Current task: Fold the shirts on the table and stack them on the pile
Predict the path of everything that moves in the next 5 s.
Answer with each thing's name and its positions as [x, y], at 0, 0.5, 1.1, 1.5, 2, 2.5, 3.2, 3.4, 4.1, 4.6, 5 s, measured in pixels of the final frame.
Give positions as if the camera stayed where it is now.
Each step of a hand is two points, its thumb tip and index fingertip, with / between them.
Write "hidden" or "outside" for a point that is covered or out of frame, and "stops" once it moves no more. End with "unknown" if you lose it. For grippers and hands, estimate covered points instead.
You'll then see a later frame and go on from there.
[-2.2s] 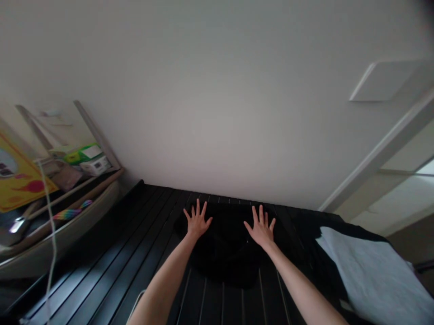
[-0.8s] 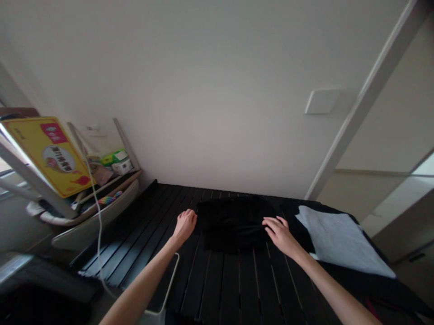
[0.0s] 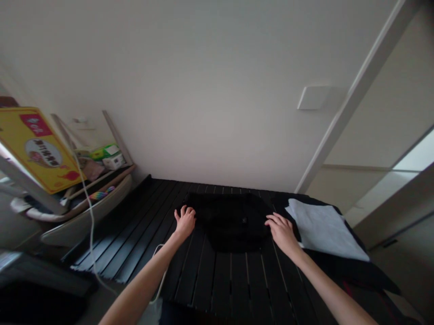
black T-shirt: [233, 223] [228, 223] [232, 245] [230, 265] [228, 250] [227, 232] [222, 239] [222, 239] [222, 248] [235, 248] [233, 248]
left hand: [193, 219]/[196, 214] [203, 232]/[210, 217] [169, 228]/[175, 214] [188, 233]/[188, 221] [180, 215]/[181, 206] [173, 193]/[176, 190] [198, 201]/[198, 195] [186, 200]/[181, 194] [195, 197]/[196, 189] [238, 215]/[241, 204] [219, 235]/[219, 231]
right hand: [275, 227]/[267, 226] [224, 246]/[218, 243] [306, 282]/[290, 277] [276, 263]/[265, 257] [268, 215]/[266, 210] [269, 195]/[265, 193] [246, 225]/[248, 212] unknown

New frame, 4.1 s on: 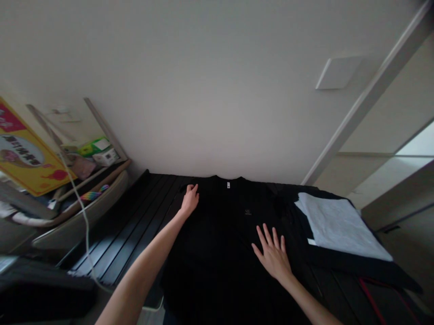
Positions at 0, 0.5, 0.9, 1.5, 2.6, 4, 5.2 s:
black T-shirt: [227, 246] [240, 244] [239, 245] [242, 249] [241, 241] [232, 247] [226, 263]
left hand: [197, 194]/[197, 185] [245, 211]/[246, 199] [225, 235]/[224, 230] [219, 299]/[222, 287] [225, 256]/[221, 236] [224, 258]/[221, 239] [216, 273]/[220, 258]

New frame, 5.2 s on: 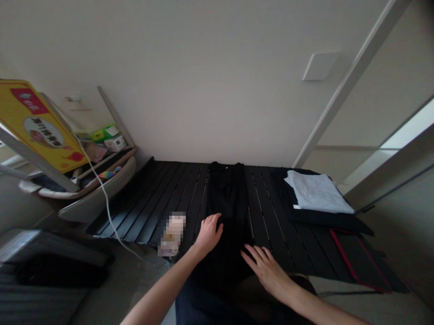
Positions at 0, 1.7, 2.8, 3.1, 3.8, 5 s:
black T-shirt: [227, 221] [230, 212] [229, 222] [230, 225] [228, 222] [228, 204]
left hand: [220, 225]/[223, 215] [222, 202]/[222, 190] [205, 257]/[220, 249] [205, 266]/[226, 256] [209, 221]/[211, 215] [219, 185]/[214, 175]
right hand: [266, 272]/[241, 253] [266, 266]/[254, 259] [263, 260]/[243, 256] [263, 261]/[244, 254] [249, 224]/[247, 211] [235, 188]/[239, 179]

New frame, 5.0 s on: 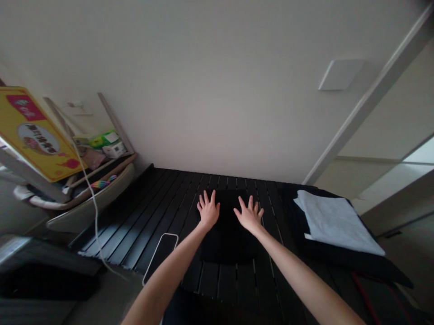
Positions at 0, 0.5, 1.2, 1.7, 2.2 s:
black T-shirt: [228, 226] [229, 226] [327, 206] [336, 217] [337, 221]
left hand: [218, 203]/[214, 190] [215, 215]/[215, 205] [307, 198]/[305, 181] [284, 235]/[278, 220] [245, 258]/[248, 241]
right hand: [237, 208]/[241, 197] [243, 223]/[238, 210] [356, 210]/[342, 188] [333, 220]/[336, 209] [297, 242]/[307, 225]

